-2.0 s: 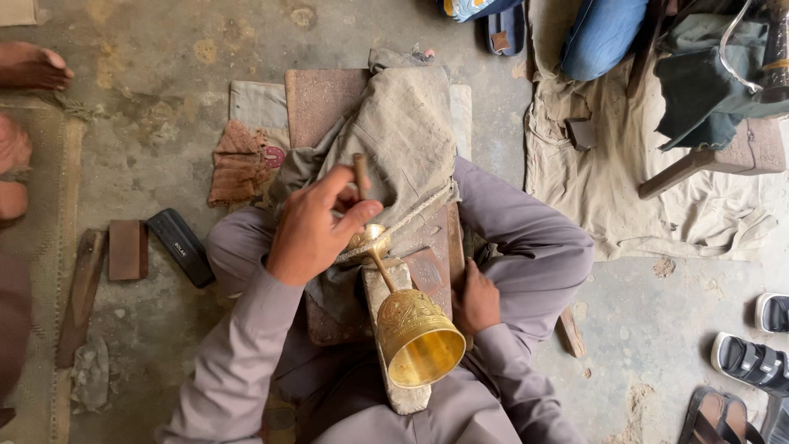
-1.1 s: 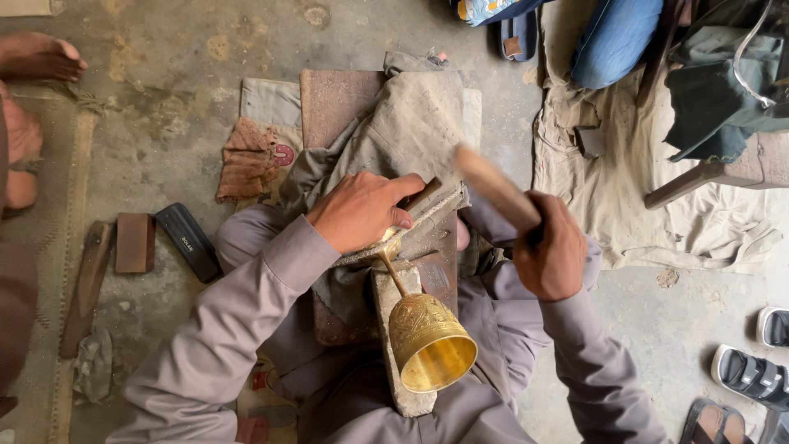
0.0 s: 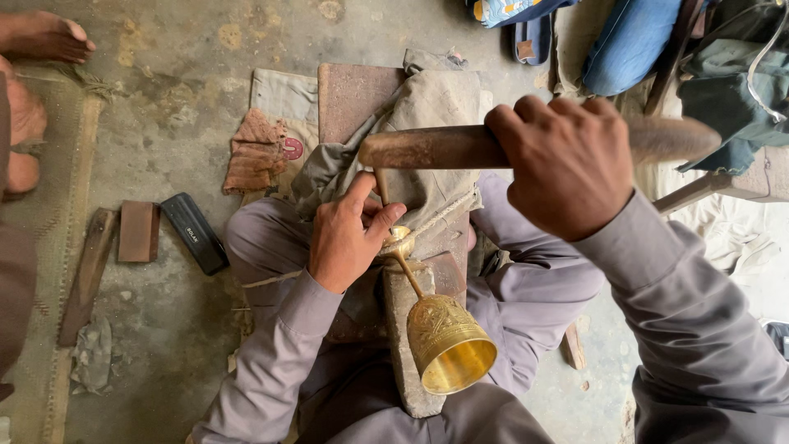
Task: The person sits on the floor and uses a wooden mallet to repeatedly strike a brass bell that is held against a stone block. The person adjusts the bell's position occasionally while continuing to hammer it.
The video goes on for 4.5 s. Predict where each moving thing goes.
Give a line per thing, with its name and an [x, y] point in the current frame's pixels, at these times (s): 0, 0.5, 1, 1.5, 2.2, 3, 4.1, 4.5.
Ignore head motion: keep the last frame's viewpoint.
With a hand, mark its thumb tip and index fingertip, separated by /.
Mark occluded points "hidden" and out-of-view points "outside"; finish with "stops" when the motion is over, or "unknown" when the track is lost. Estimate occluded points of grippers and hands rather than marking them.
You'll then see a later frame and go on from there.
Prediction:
flat wooden mallet stick: [536, 144] [503, 132] [545, 197] [555, 218] [546, 206] [499, 141] [505, 126] [534, 101]
small metal chisel: [385, 197] [384, 190] [435, 203] [423, 200] [428, 202] [395, 190] [397, 192] [406, 196]
left hand: [404, 205]/[375, 196] [404, 202]/[379, 190] [434, 227]/[437, 194] [429, 223]/[414, 193] [425, 219]/[423, 190] [406, 207]/[388, 189] [411, 209]/[400, 188] [417, 211]/[401, 194]
right hand: [522, 148]/[513, 129] [529, 142]/[500, 110] [556, 229]/[554, 190] [558, 258]/[568, 219] [555, 241]/[562, 201] [524, 146]/[508, 121] [513, 181]/[547, 151] [507, 164]/[519, 109]

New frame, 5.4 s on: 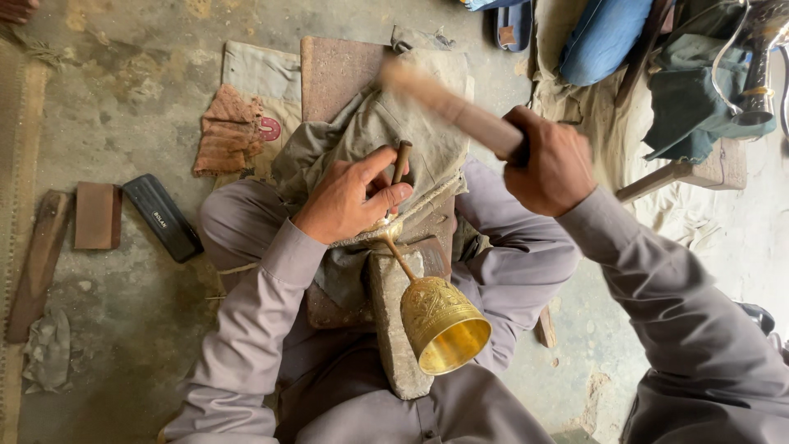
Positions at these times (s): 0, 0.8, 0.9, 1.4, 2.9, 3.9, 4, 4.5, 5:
flat wooden mallet stick: [487, 128] [480, 139] [482, 139] [513, 234] [537, 143] [528, 132] [526, 107] [521, 122] [513, 121]
small metal chisel: [399, 173] [401, 169] [402, 169] [331, 179] [402, 167] stops
left hand: [409, 190]/[402, 173] [409, 187]/[408, 168] [409, 188]/[408, 169] [350, 188]/[342, 180] [419, 176]/[404, 156] stops
right hand: [524, 156]/[509, 134] [520, 162]/[509, 148] [526, 165]/[513, 146] [495, 321]/[489, 273] [558, 155]/[552, 109] [538, 141]/[519, 109] [537, 141]/[530, 102] [543, 138]/[535, 99] [540, 151]/[527, 116]

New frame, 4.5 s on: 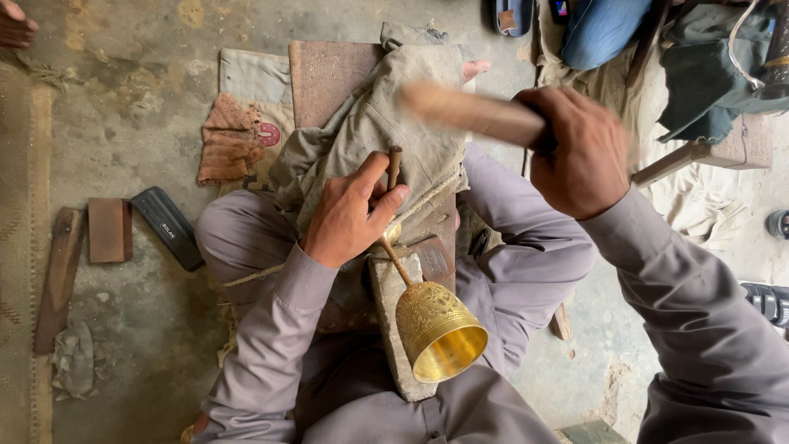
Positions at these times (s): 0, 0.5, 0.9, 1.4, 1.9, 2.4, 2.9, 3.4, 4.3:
flat wooden mallet stick: [518, 126] [510, 125] [507, 140] [539, 172] [524, 139] [494, 119] [499, 121] [499, 111] [518, 110]
small metal chisel: [393, 176] [393, 179] [394, 178] [391, 183] [379, 182] stops
left hand: [407, 188]/[392, 163] [407, 190]/[393, 164] [407, 190]/[394, 169] [402, 191]/[394, 173] [399, 189]/[374, 185] [395, 188]/[376, 182] [394, 187]/[380, 178] stops
right hand: [542, 142]/[531, 103] [540, 155]/[524, 119] [541, 171]/[526, 137] [547, 178]/[532, 148] [551, 155]/[543, 121] [513, 118]/[494, 94] [515, 119]/[493, 94] [510, 110]/[495, 81] [511, 107]/[495, 98]

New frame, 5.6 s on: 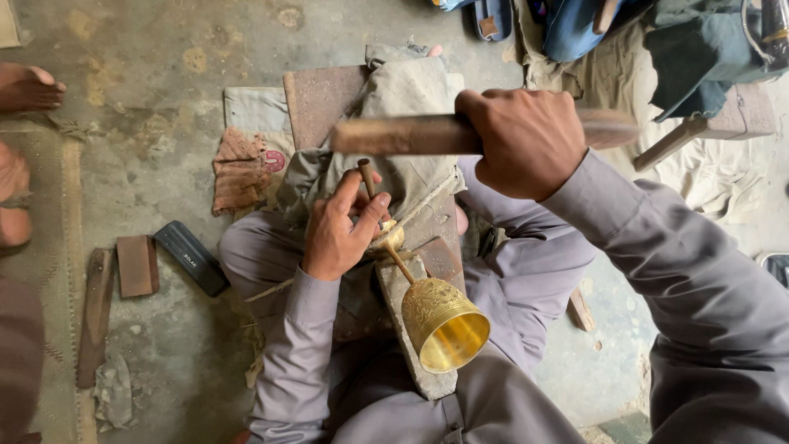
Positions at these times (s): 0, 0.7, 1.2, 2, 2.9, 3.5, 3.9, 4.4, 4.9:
flat wooden mallet stick: [483, 133] [485, 251] [495, 275] [518, 235] [441, 109] [414, 106] [431, 103] [382, 108] [393, 106]
small metal chisel: [371, 186] [317, 225] [354, 246] [346, 209] [345, 209] [340, 209] [342, 208] stops
left hand: [385, 194]/[378, 179] [331, 226]/[322, 216] [361, 258]/[356, 247] [366, 214]/[344, 185] [358, 200]/[350, 211] [357, 202]/[352, 208] stops
right hand: [498, 136]/[486, 125] [473, 325]/[475, 282] [471, 328]/[473, 312] [499, 310]/[500, 262] [391, 113]/[375, 92] [383, 106]/[371, 93] [403, 92]/[381, 81] [396, 99]/[377, 77] [407, 102]/[388, 84]

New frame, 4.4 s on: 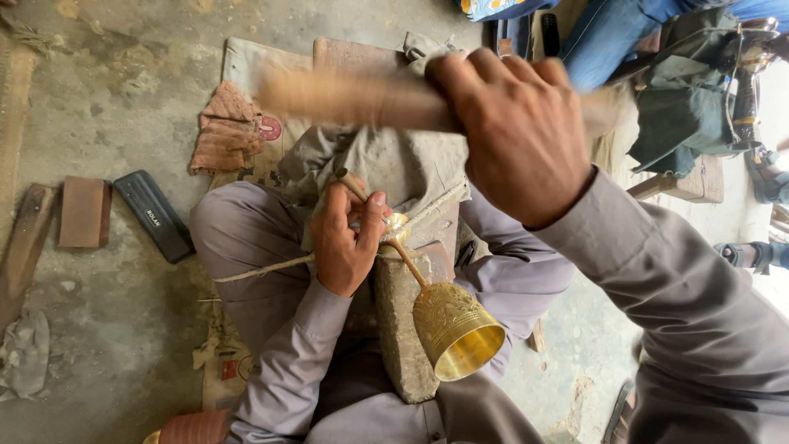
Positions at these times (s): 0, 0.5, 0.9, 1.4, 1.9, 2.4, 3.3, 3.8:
flat wooden mallet stick: [444, 105] [452, 106] [473, 120] [505, 136] [443, 113] [479, 93] [470, 155] [518, 274]
small metal chisel: [361, 195] [362, 194] [362, 192] [350, 200] [356, 198] [355, 198] [355, 203] [363, 229]
left hand: [380, 194]/[369, 194] [380, 195]/[369, 193] [379, 194]/[371, 195] [370, 204]/[352, 188] [374, 197]/[356, 193] [372, 197]/[355, 194] [372, 203]/[360, 195] [374, 235]/[359, 224]
right hand: [461, 99]/[449, 73] [467, 105]/[453, 83] [479, 116]/[462, 102] [518, 132]/[493, 107] [449, 93]/[433, 78] [436, 90]/[429, 73] [475, 163]/[484, 135] [500, 331]/[509, 308]

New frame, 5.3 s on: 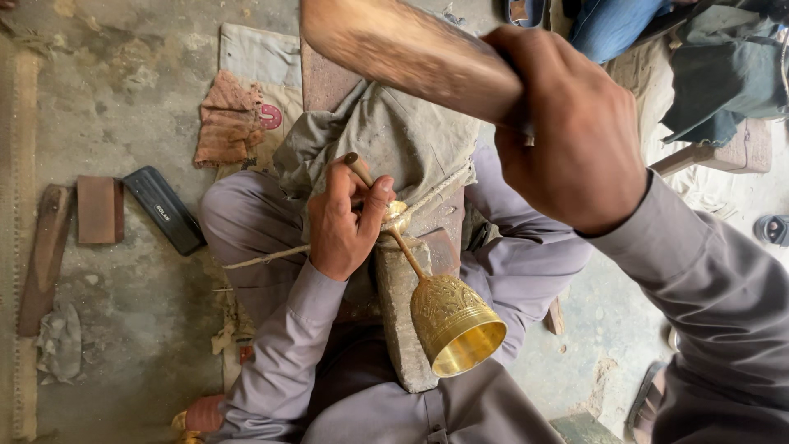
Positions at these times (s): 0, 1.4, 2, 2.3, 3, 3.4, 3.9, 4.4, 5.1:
flat wooden mallet stick: [481, 84] [523, 88] [513, 84] [486, 90] [527, 98] [533, 107] [512, 121] [511, 118] [514, 129]
left hand: [388, 178]/[365, 182] [385, 178]/[365, 184] [384, 181]/[367, 178] [385, 182]/[364, 183] [386, 182]/[365, 181] [386, 182]/[365, 183] [384, 180]/[369, 175] [385, 183]/[371, 171] [388, 185]/[378, 169]
right hand: [515, 107]/[496, 59] [487, 83]/[464, 59] [490, 85]/[462, 67] [492, 91]/[463, 66] [498, 91]/[473, 76] [498, 105]/[476, 86] [507, 119]/[488, 88] [505, 111]/[497, 95] [515, 133]/[502, 107]

